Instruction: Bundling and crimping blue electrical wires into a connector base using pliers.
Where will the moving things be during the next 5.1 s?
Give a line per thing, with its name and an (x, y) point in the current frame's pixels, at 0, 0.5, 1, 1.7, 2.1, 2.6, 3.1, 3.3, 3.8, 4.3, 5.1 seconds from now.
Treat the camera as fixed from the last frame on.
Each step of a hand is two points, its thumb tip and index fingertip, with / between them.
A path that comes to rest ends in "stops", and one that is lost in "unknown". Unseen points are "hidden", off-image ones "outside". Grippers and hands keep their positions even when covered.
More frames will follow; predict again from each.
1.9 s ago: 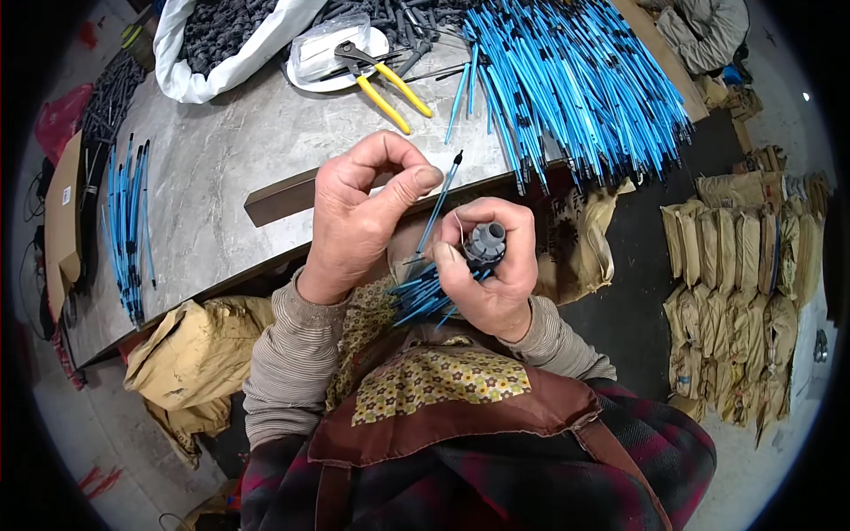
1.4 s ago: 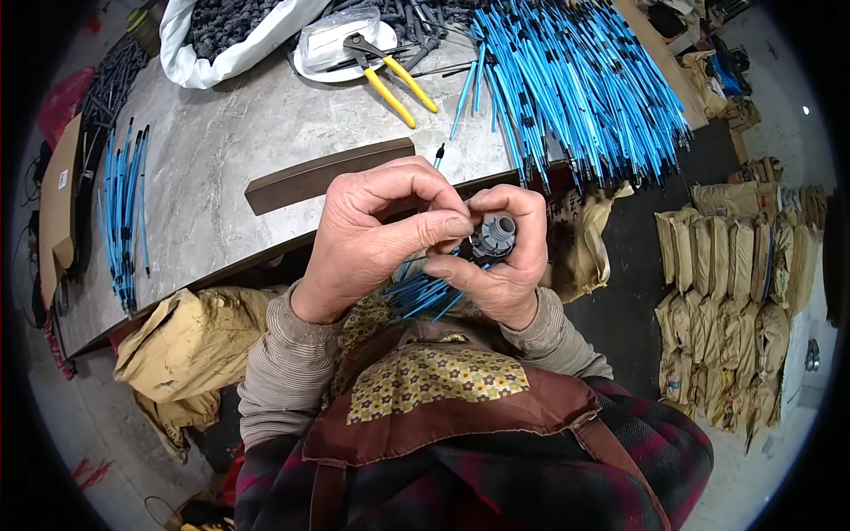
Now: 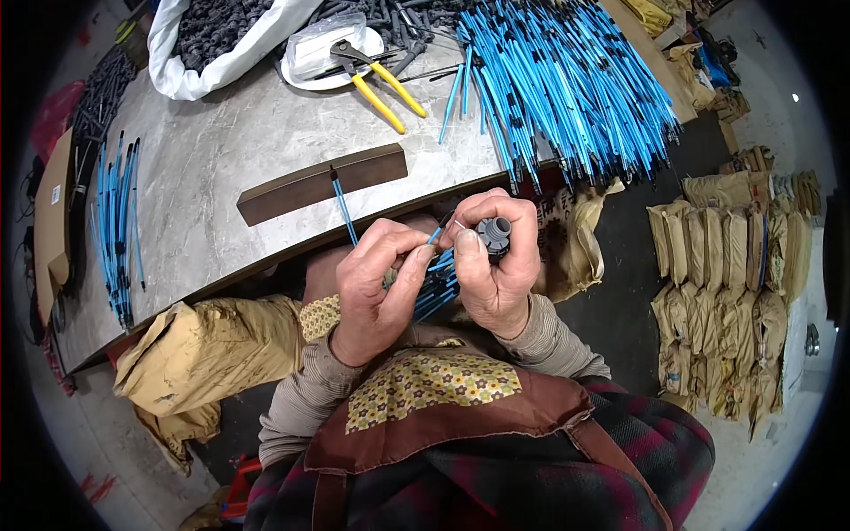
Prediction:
gray round connector hub with bundle of blue rods: (493, 236) (489, 237) (465, 236) (436, 217) (432, 215) (433, 213) (430, 213) (428, 212) (432, 220) (441, 235) (451, 260)
left hand: (427, 256)/(434, 243) (427, 263)/(432, 249) (425, 248)/(434, 233) (403, 211)/(400, 205) (406, 228)/(402, 209) (408, 225)/(401, 207) (405, 225)/(394, 208) (405, 224)/(395, 211) (404, 223)/(399, 211) (418, 229)/(414, 221) (437, 239)/(426, 233)
right hand: (450, 240)/(469, 212) (447, 242)/(466, 217) (422, 254)/(448, 203) (412, 271)/(455, 198) (422, 260)/(455, 228) (415, 258)/(447, 242) (418, 253)/(439, 241) (420, 253)/(441, 242) (420, 263)/(446, 230) (430, 276)/(459, 222) (441, 295)/(459, 240)

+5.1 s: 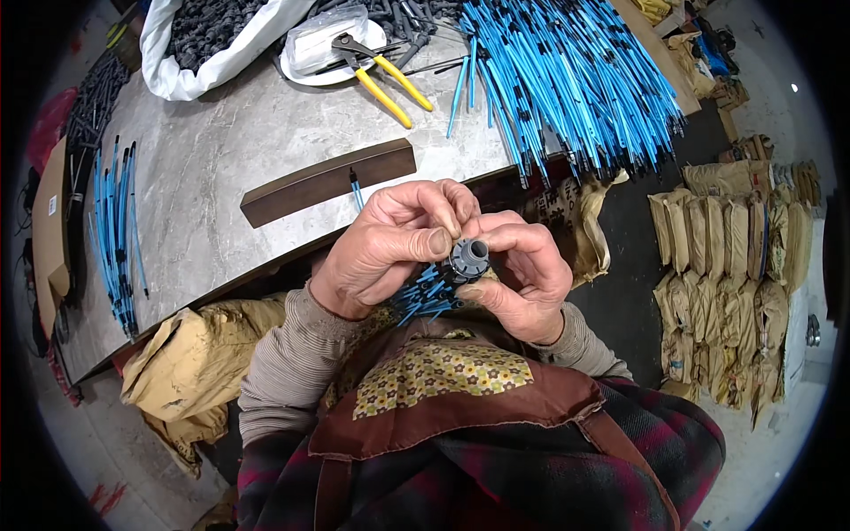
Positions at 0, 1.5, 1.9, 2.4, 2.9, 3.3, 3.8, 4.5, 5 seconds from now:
gray round connector hub with bundle of blue rods: (469, 260) (466, 237) (447, 232) (388, 232) (336, 235) (327, 251) (323, 260) (303, 271) (308, 270)
left hand: (455, 239)/(443, 233) (442, 247)/(449, 217) (429, 264)/(432, 225) (384, 260)/(377, 229) (345, 260)/(332, 227) (340, 277)/(328, 239) (338, 285)/(321, 248) (314, 294)/(314, 249) (320, 291)/(321, 249)
right hand: (457, 294)/(476, 239) (454, 276)/(470, 221) (441, 273)/(452, 215) (395, 270)/(392, 218) (369, 284)/(363, 235) (358, 290)/(358, 270) (351, 287)/(349, 275) (346, 297)/(344, 281) (337, 292)/(338, 279)

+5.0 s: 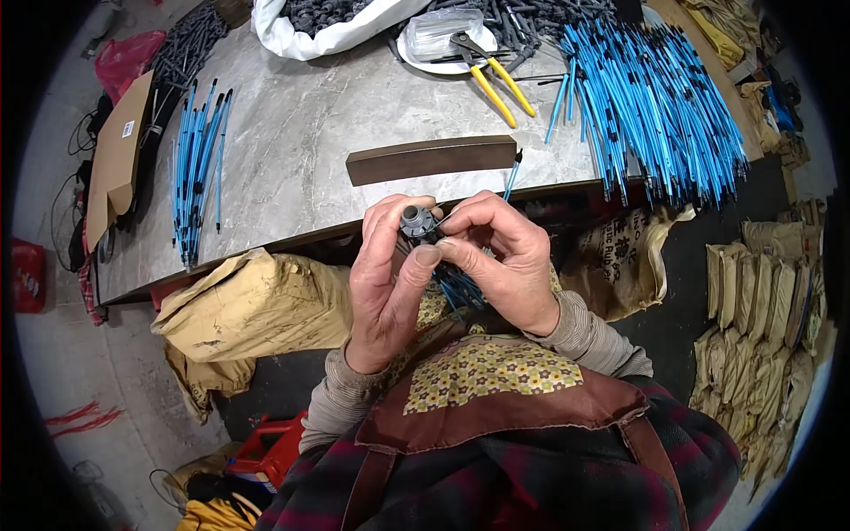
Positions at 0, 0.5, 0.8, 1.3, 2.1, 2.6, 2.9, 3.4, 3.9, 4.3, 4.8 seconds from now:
gray round connector hub with bundle of blue rods: (417, 224) (414, 225) (417, 227) (396, 226) (398, 228) (405, 227) (409, 230) (418, 233) (422, 240) (430, 244) (429, 240)
left hand: (426, 244)/(434, 208) (425, 244)/(423, 201) (426, 242)/(427, 206) (415, 237)/(409, 193) (412, 241)/(410, 199) (418, 240)/(418, 198) (424, 243)/(422, 201) (432, 247)/(429, 202) (438, 255)/(436, 210) (445, 257)/(443, 208) (447, 255)/(445, 204)
right hand: (437, 252)/(443, 239) (441, 251)/(447, 238) (440, 247)/(451, 235) (433, 255)/(441, 241) (433, 276)/(434, 249) (454, 253)/(462, 224) (456, 239)/(460, 218) (464, 232)/(461, 223) (467, 241)/(465, 226) (472, 237)/(467, 220) (476, 243)/(469, 221)

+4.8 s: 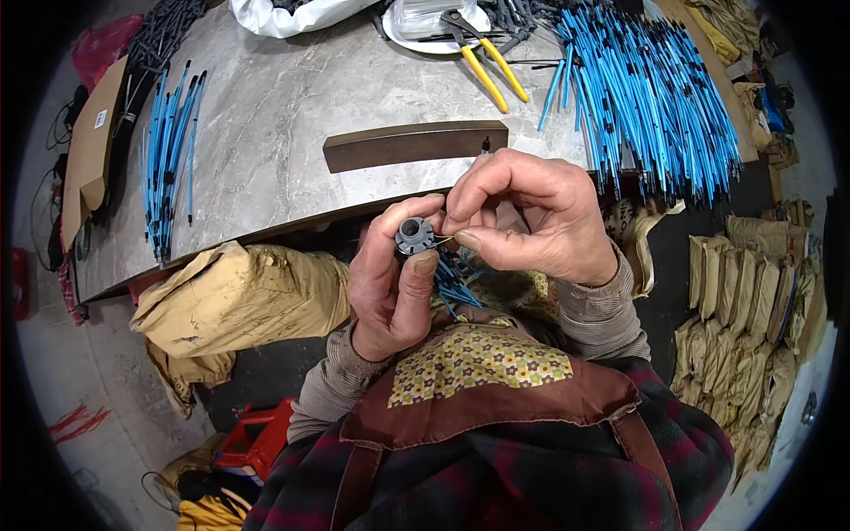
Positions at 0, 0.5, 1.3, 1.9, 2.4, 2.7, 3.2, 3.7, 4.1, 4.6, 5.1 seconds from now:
gray round connector hub with bundle of blue rods: (414, 238) (418, 238) (428, 248) (412, 243) (406, 238) (409, 240) (402, 237) (396, 233) (399, 232) (428, 247) (430, 248)
yellow-handled pliers: (479, 50) (479, 50) (479, 50) (479, 50) (479, 50) (479, 50) (479, 50) (472, 42) (534, 53) (531, 246) (525, 247)
left hand: (435, 254)/(432, 197) (436, 256)/(435, 199) (444, 265)/(441, 203) (429, 257)/(423, 193) (419, 256)/(415, 193) (424, 259)/(418, 195) (417, 252)/(414, 192) (412, 248)/(397, 185) (420, 249)/(404, 185) (444, 264)/(427, 197) (446, 263)/(434, 201)
right hand: (467, 241)/(460, 218) (462, 230)/(463, 211) (455, 250)/(468, 209) (433, 245)/(442, 202) (430, 239)/(434, 219) (434, 238)/(435, 227) (462, 234)/(454, 218) (476, 66)/(500, 61) (518, 66)/(518, 71) (539, 270)/(514, 234) (543, 264)/(516, 228)

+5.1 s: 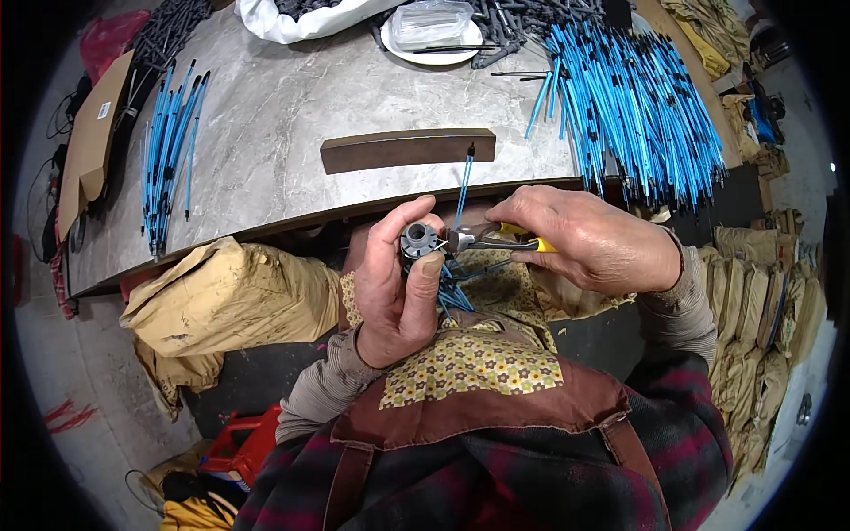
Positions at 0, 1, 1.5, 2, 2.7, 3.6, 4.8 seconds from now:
gray round connector hub with bundle of blue rods: (420, 242) (415, 234) (418, 228) (439, 245) (425, 232) (390, 213) (408, 232)
yellow-handled pliers: (509, 240) (498, 238) (502, 243) (509, 268) (508, 261) (509, 288) (498, 259)
left hand: (435, 256)/(425, 198) (429, 248)/(400, 185) (436, 246)/(407, 180) (445, 260)/(430, 207) (438, 252)/(421, 216) (405, 229)/(390, 203) (427, 252)/(406, 217)
right hand: (526, 260)/(501, 225) (513, 249)/(512, 222) (513, 235)/(514, 217) (524, 311)/(502, 282) (516, 300)/(507, 276) (492, 316)/(459, 304) (496, 283)/(500, 281)

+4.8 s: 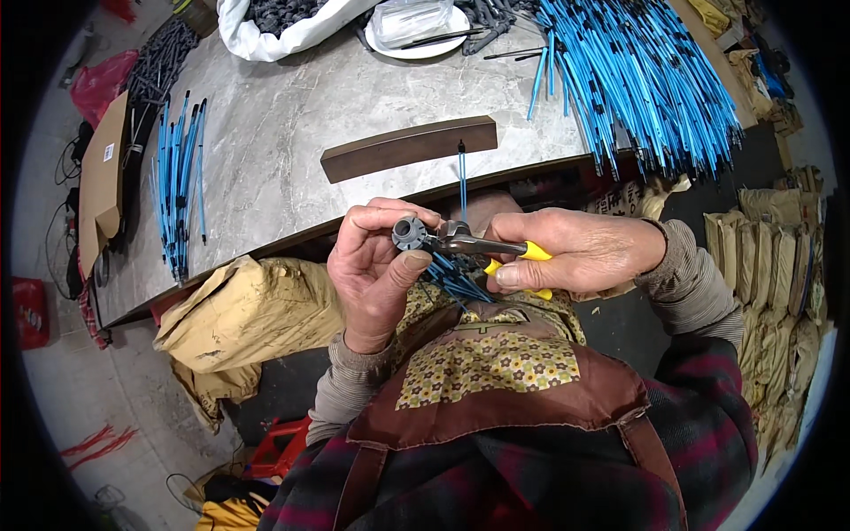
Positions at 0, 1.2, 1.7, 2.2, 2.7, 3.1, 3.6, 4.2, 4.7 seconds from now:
gray round connector hub with bundle of blue rods: (409, 235) (426, 241) (397, 226) (400, 226) (405, 231) (403, 228) (428, 237) (423, 229) (415, 227)
yellow-handled pliers: (502, 255) (521, 250) (495, 208) (499, 222) (500, 240) (502, 238) (527, 254) (515, 251) (514, 239)
left hand: (429, 254)/(406, 220) (451, 268)/(420, 224) (421, 247)/(390, 213) (421, 243)/(394, 214) (430, 254)/(400, 218) (425, 252)/(397, 216) (447, 261)/(421, 218) (445, 257)/(417, 215) (437, 252)/(409, 215)
right hand: (505, 278)/(512, 274) (529, 297)/(533, 272) (508, 211)/(493, 183) (517, 224)/(498, 181) (517, 266)/(510, 223) (518, 245)/(512, 208) (533, 289)/(513, 263) (510, 268)/(506, 251) (511, 273)/(528, 260)

